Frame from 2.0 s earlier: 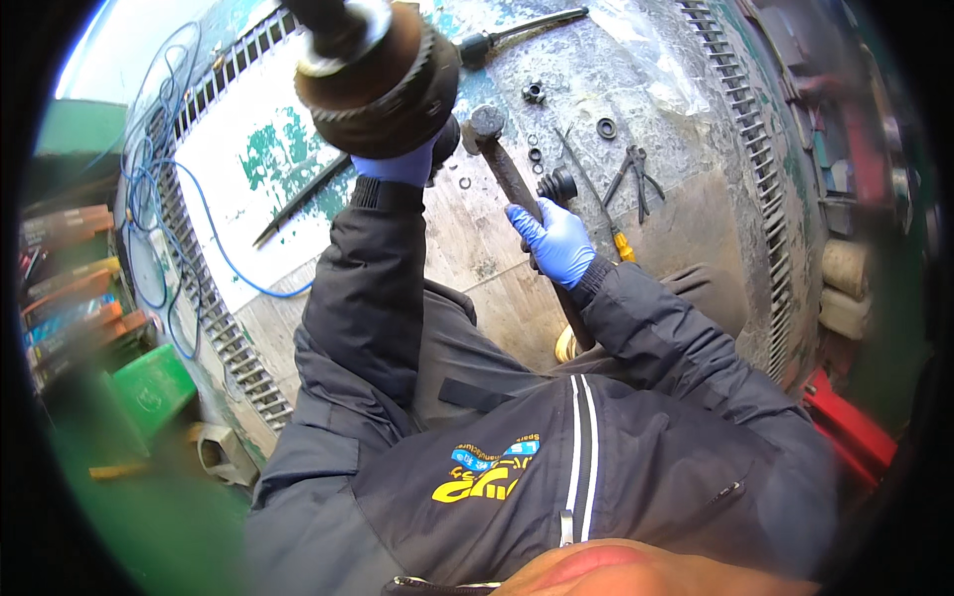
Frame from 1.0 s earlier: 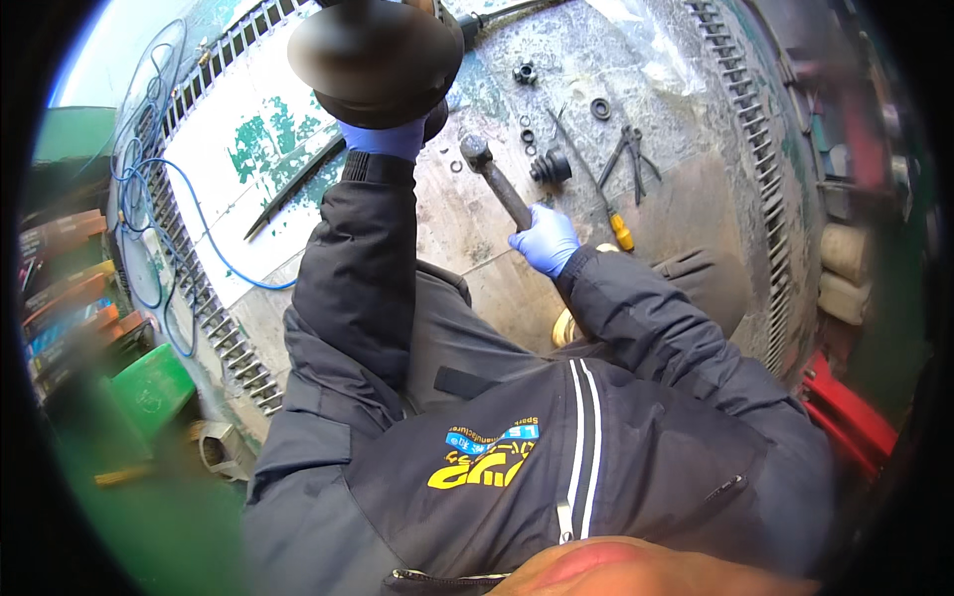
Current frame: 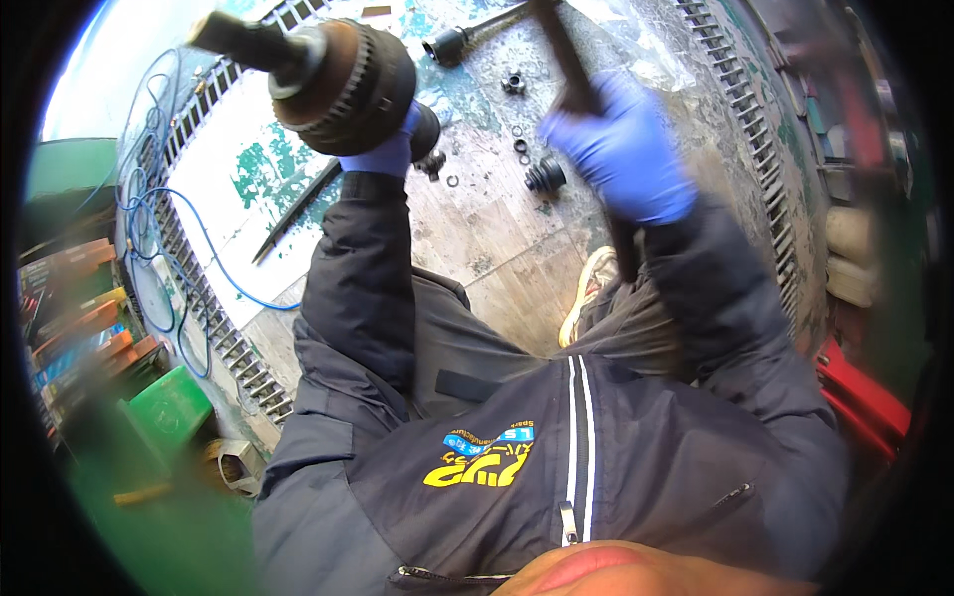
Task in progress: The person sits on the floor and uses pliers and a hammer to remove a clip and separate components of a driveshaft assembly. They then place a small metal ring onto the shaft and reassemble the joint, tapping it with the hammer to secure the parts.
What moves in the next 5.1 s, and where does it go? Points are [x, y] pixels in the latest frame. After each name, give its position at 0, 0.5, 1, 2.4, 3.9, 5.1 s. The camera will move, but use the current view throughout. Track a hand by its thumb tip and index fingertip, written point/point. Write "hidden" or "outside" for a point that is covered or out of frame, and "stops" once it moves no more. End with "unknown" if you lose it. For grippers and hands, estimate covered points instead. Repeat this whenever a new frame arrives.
driveshaft with black rubber boots: [365, 104] [382, 94] [343, 89] [356, 99] [326, 177] [326, 178]
wooden-handled hammer: [578, 86] [503, 214] [754, 82] [687, 111] [506, 220] [500, 214]
left hand: [404, 94]/[387, 71] [408, 87]/[379, 61] [372, 62]/[348, 50] [377, 80]/[362, 63] [263, 162]/[273, 152] [263, 171]/[288, 145]
right hand: [552, 133]/[559, 121] [499, 237]/[513, 227] [575, 145]/[578, 138] [619, 68]/[596, 75] [483, 226]/[489, 234] [478, 233]/[486, 237]

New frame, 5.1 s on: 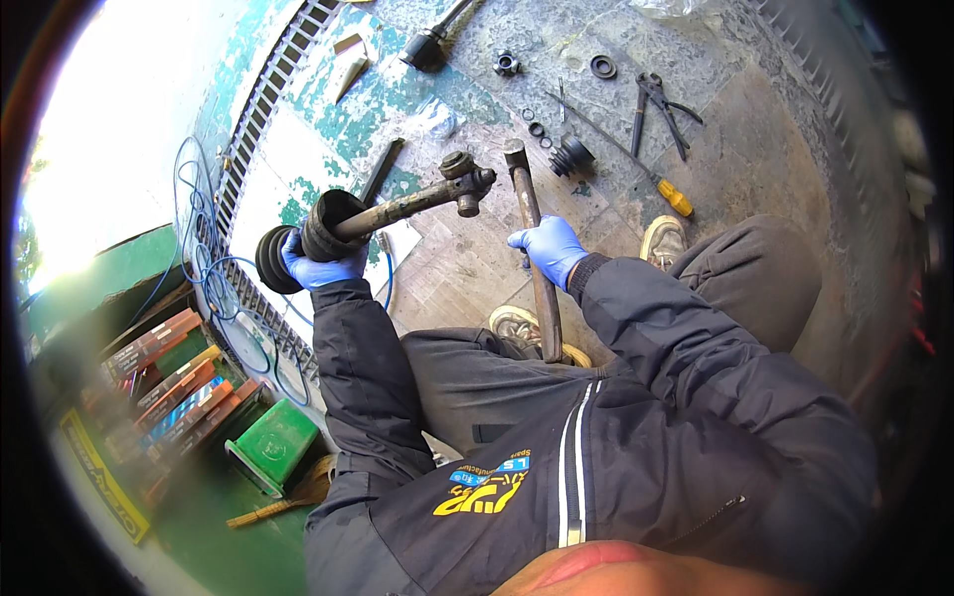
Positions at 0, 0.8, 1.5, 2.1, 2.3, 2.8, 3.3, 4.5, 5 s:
driveshaft with black rubber boots: [350, 223] [360, 230] [361, 235] [361, 233] [360, 232] [356, 230] [341, 232] [297, 249] [296, 239]
wooden-handled hammer: [529, 212] [529, 228] [526, 232] stops
left hand: [290, 237]/[303, 207] [307, 230]/[321, 215] [317, 236]/[325, 217] [316, 233]/[324, 217] [313, 228]/[320, 216] [308, 226]/[317, 214] [298, 227]/[299, 229] [334, 222]/[320, 211] [354, 206]/[330, 192]
right hand: [510, 238]/[521, 239] [510, 246]/[516, 254] [507, 248]/[515, 256] [506, 248]/[515, 257] [506, 247]/[514, 257] [507, 248]/[514, 257] [507, 249]/[517, 257] [513, 255]/[521, 254] [513, 260]/[520, 252]

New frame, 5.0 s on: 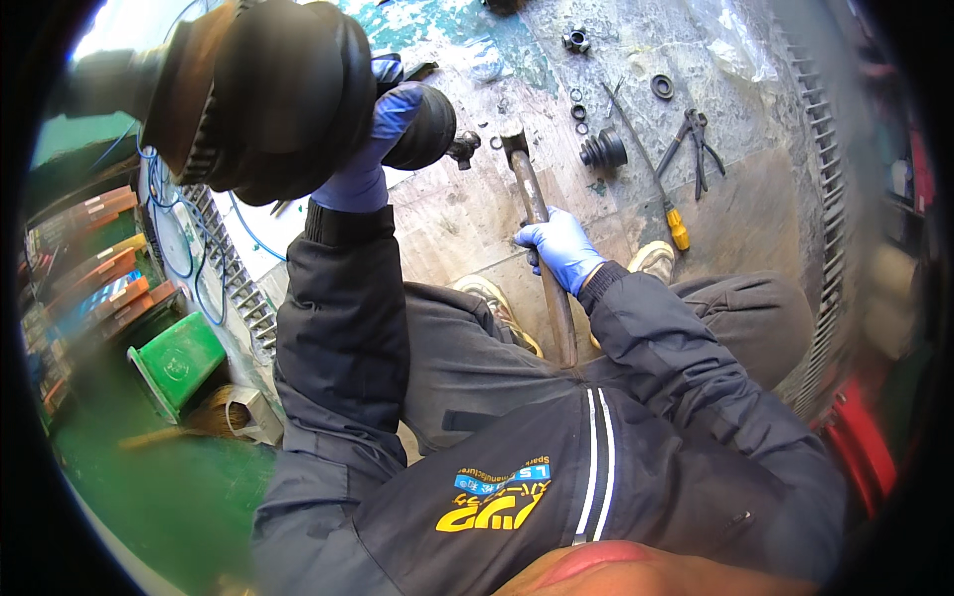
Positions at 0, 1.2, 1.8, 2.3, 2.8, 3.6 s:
driveshaft with black rubber boots: [313, 107] [332, 108] [331, 103] [356, 75] [337, 45] [262, 138]
wooden-handled hammer: [535, 209] [520, 188] [511, 191] [530, 172] [565, 152] [591, 123]
left hand: [408, 94]/[385, 67] [413, 81]/[397, 82] [417, 85]/[390, 61] [431, 75]/[408, 41] [378, 38]/[346, 3] [321, 101]/[312, 99]
right hand: [516, 230]/[525, 225] [507, 223]/[517, 216] [504, 226]/[518, 216] [512, 203]/[527, 200] [582, 193]/[590, 211] [550, 204]/[557, 182]

